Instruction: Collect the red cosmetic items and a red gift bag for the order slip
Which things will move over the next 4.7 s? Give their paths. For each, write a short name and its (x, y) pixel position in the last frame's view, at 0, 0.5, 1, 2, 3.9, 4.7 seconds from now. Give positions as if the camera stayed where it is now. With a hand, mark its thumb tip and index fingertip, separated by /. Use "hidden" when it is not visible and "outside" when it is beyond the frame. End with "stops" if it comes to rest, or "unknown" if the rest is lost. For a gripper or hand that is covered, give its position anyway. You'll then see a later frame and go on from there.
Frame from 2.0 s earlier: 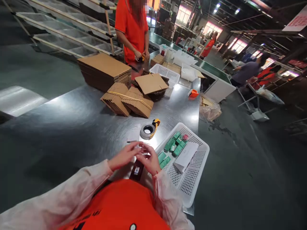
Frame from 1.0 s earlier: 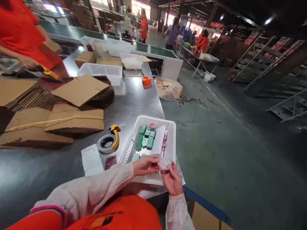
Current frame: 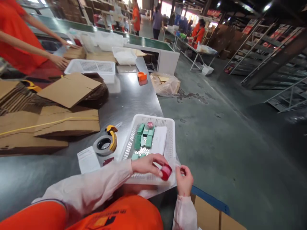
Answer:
small red cosmetic jar: (166, 171) (153, 164) (144, 170) (154, 164) stops
small clear plastic pouch: (174, 170) (156, 165) (146, 170) (154, 164) stops
left hand: (162, 173)/(167, 164) (150, 171)/(154, 162) (145, 178)/(145, 166) (112, 167)/(112, 156) unknown
right hand: (176, 165)/(178, 168) (155, 165)/(157, 168) (144, 173)/(143, 175) (153, 162)/(158, 157) (141, 171)/(143, 167) (141, 171)/(143, 167)

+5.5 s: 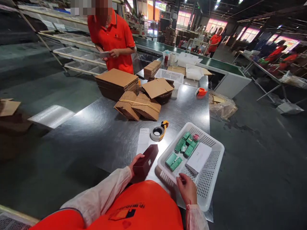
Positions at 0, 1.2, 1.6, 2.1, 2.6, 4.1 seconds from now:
long dark red box: (146, 161) (152, 165) (153, 166) (153, 166) (155, 159) (153, 162)
left hand: (145, 156)/(149, 159) (153, 165)/(153, 153) (155, 171)/(154, 154) (156, 171)/(155, 154) (156, 169)/(154, 151) (150, 162)/(150, 158)
right hand: (178, 177)/(178, 174) (178, 176)/(175, 178) (178, 176)/(175, 178) (194, 150)/(197, 140) unknown

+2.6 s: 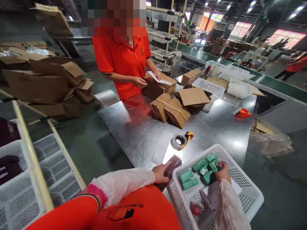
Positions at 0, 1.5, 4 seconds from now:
white paper order slip: (162, 148) (162, 148) (157, 140)
left hand: (168, 181)/(170, 161) (164, 170)/(165, 166) (161, 149)/(160, 151)

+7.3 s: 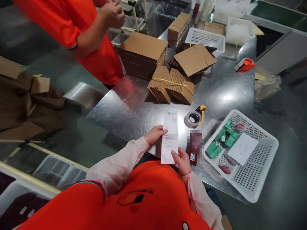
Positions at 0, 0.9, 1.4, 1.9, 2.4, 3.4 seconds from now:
right hand: (172, 151)/(171, 148) (171, 157)/(169, 152) (172, 154)/(170, 151) (173, 154)/(170, 152) (172, 163)/(168, 150) (172, 165)/(168, 152)

